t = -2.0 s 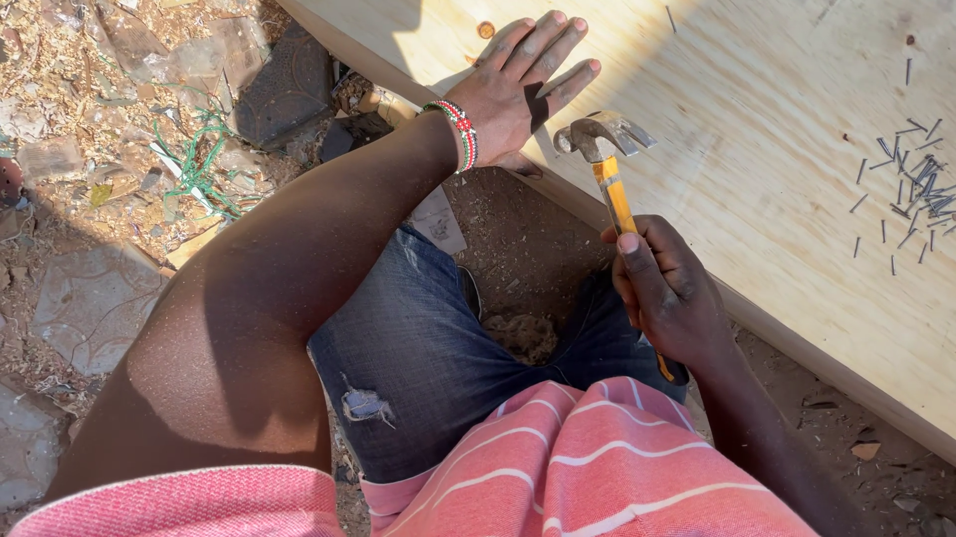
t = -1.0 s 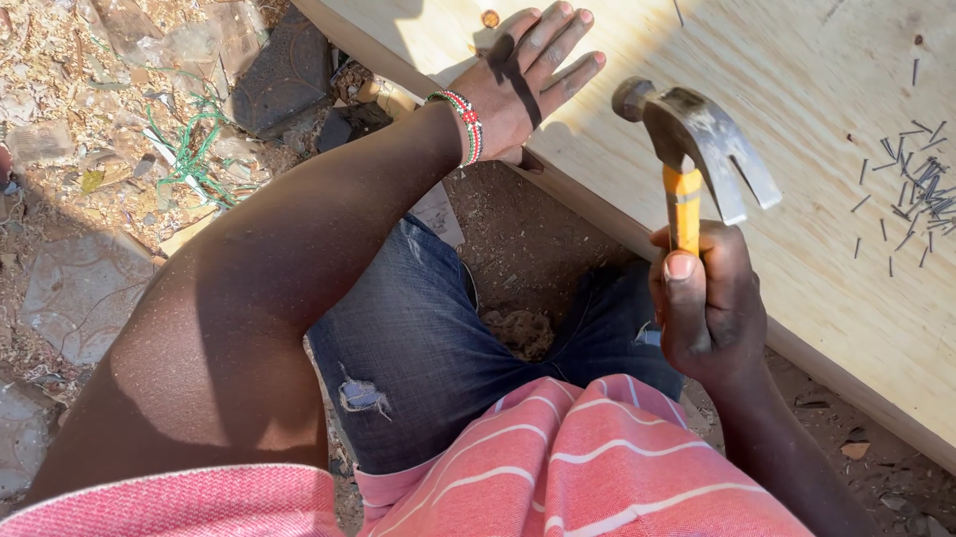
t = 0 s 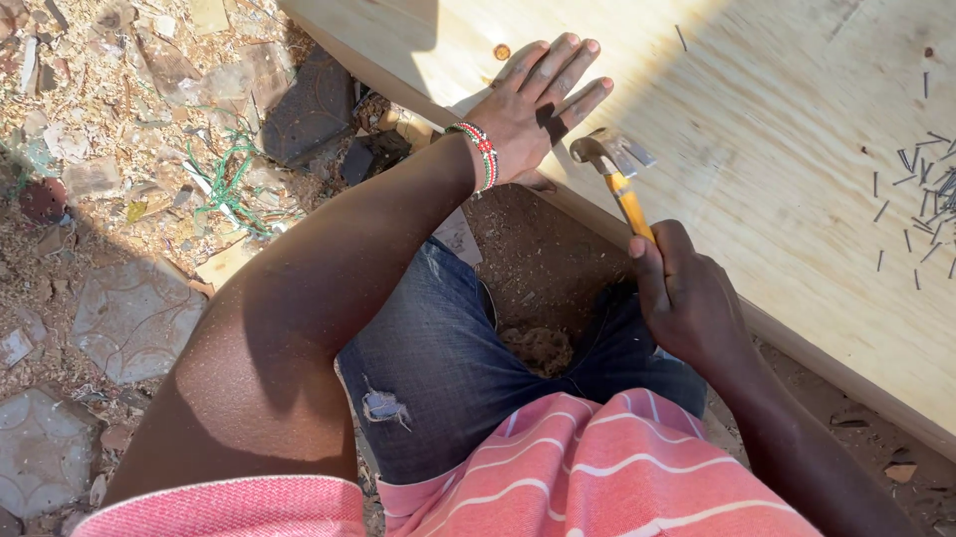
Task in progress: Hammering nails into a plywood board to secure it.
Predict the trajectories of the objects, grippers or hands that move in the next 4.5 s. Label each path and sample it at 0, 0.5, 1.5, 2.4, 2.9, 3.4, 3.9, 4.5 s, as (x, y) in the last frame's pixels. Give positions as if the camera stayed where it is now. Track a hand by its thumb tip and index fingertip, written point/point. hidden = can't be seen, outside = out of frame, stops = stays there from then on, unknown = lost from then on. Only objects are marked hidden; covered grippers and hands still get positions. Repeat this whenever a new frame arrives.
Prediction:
claw hammer with yellow and black handle: (627, 201) (613, 218) (757, 371) (769, 397) (771, 400) (777, 370) (776, 359) (756, 344)
left hand: (556, 185)/(606, 76) (544, 174)/(605, 76) (655, 53)/(663, 53) (740, 242)/(747, 243) (738, 251)/(743, 253) (735, 262)/(739, 267) (741, 260)/(743, 262) (733, 259)/(732, 261)
right hand: (637, 245)/(650, 260) (619, 255)/(640, 257) (749, 398)/(720, 406) (740, 411)/(729, 412) (743, 414)/(728, 414) (762, 397)/(735, 387) (753, 407)/(759, 391) (734, 395)/(760, 358)

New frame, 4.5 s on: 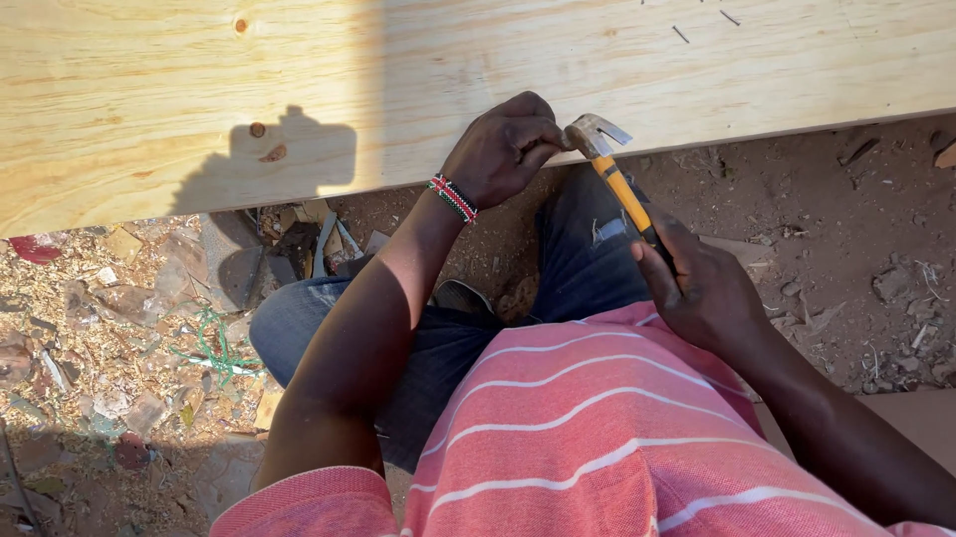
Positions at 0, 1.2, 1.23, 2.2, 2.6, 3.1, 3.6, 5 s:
claw hammer with yellow and black handle: (627, 198) (659, 236) (659, 233) (633, 186) (621, 191) (693, 191) (621, 194) (770, 236)
left hand: (554, 147)/(554, 149) (568, 174)/(571, 78) (568, 172)/(570, 78) (568, 168)/(564, 82) (566, 172)/(563, 84) (568, 172)/(565, 85) (569, 176)/(563, 87) (653, 100)/(658, 95)
right hand: (640, 255)/(643, 205) (668, 264)/(684, 238) (667, 258)/(681, 233) (649, 213)/(638, 250) (630, 216)/(629, 250) (682, 224)/(661, 254) (626, 221)/(640, 223) (738, 264)/(728, 278)

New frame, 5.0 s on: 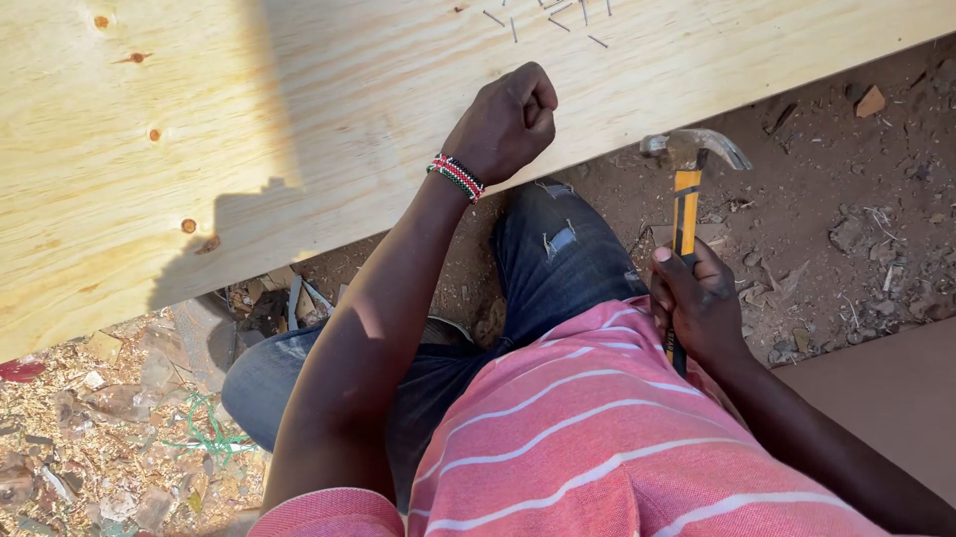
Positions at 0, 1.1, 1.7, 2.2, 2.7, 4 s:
claw hammer with yellow and black handle: (686, 221) (633, 204) (649, 197) (765, 244) (623, 207) (628, 194)
left hand: (543, 117)/(545, 113) (549, 156)/(554, 157) (551, 162)/(553, 162) (513, 169)/(554, 131) (510, 166)/(540, 106) (364, 117)/(365, 102)
right hand: (662, 254)/(658, 267) (654, 274)/(647, 262) (663, 269)/(672, 258) (695, 275)/(696, 295) (652, 269)/(678, 264) (628, 260)/(639, 270)

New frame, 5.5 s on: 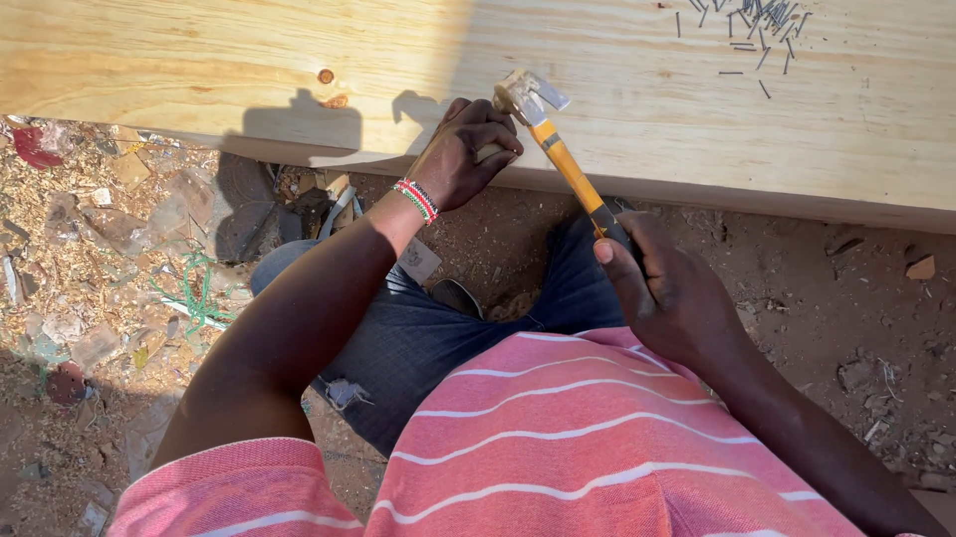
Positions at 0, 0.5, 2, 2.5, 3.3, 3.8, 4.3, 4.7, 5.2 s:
claw hammer with yellow and black handle: (574, 176) (651, 204) (655, 283) (800, 317) (945, 345) (893, 290) (912, 291) outside (899, 299)
left hand: (515, 156)/(514, 152) (505, 165)/(517, 151) (685, 110)/(693, 80) (759, 110)/(768, 88) (841, 202)/(836, 199) (852, 213)/(840, 212) (844, 212)/(835, 215) (841, 212)/(833, 217) (808, 208)/(862, 197)
right hand: (602, 248)/(603, 235) (643, 276)/(644, 252) (668, 336)/(670, 356) (776, 372)/(745, 385) (870, 377)/(830, 381) (852, 354)/(843, 362) (880, 360)/(871, 369) (933, 361)/(921, 381) (850, 354)/(870, 371)

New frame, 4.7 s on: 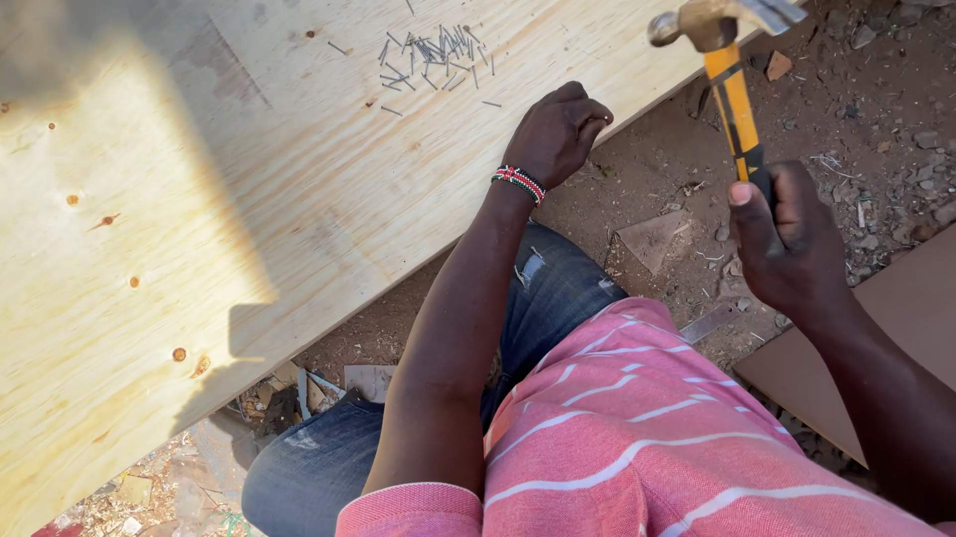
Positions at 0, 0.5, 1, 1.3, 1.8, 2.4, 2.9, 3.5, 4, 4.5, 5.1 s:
claw hammer with yellow and black handle: (733, 107) (698, 142) (720, 113) (670, 132) (713, 138) (789, 183) (759, 82) (713, 89) (810, 44) (710, 112) (724, 92)
left hand: (600, 120)/(602, 124) (581, 133)/(607, 92) (584, 142)/(608, 88) (577, 133)/(596, 72) (499, 98)/(496, 87) (636, 48)/(645, 43) (657, 45)/(659, 50) (658, 44)/(661, 52) (627, 69)/(666, 27) (617, 65)/(656, 30) (559, 95)/(574, 63)
right hand: (738, 188)/(752, 203) (705, 213)/(734, 209) (717, 195)/(744, 202) (694, 196)/(721, 220) (712, 205)/(707, 228) (762, 233)/(741, 254) (730, 157)/(719, 184) (710, 162)/(723, 194) (753, 137)/(773, 159) (686, 181)/(698, 206) (708, 161)/(723, 187)

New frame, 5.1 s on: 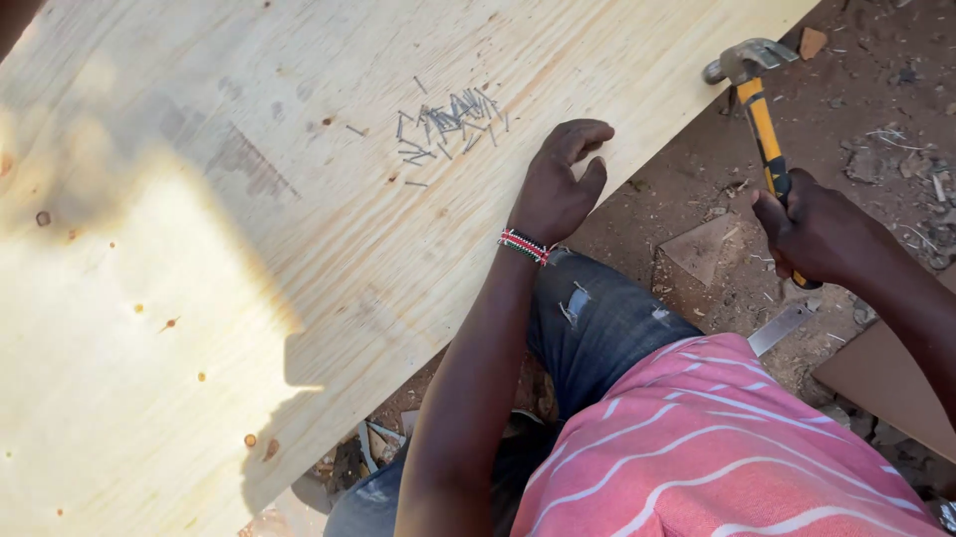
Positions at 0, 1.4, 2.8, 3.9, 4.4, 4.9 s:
claw hammer with yellow and black handle: (763, 130) outside outside outside outside outside
small steel nail: hidden (291, 340) (260, 508) hidden hidden hidden
left hand: (599, 166)/(609, 135) (298, 350)/(285, 339) (267, 519)/(272, 511) outside outside outside
right hand: (759, 199)/(779, 221) (582, 308)/(608, 319) (338, 514)/(373, 516) (417, 266)/(422, 254) (430, 289)/(416, 283) unknown

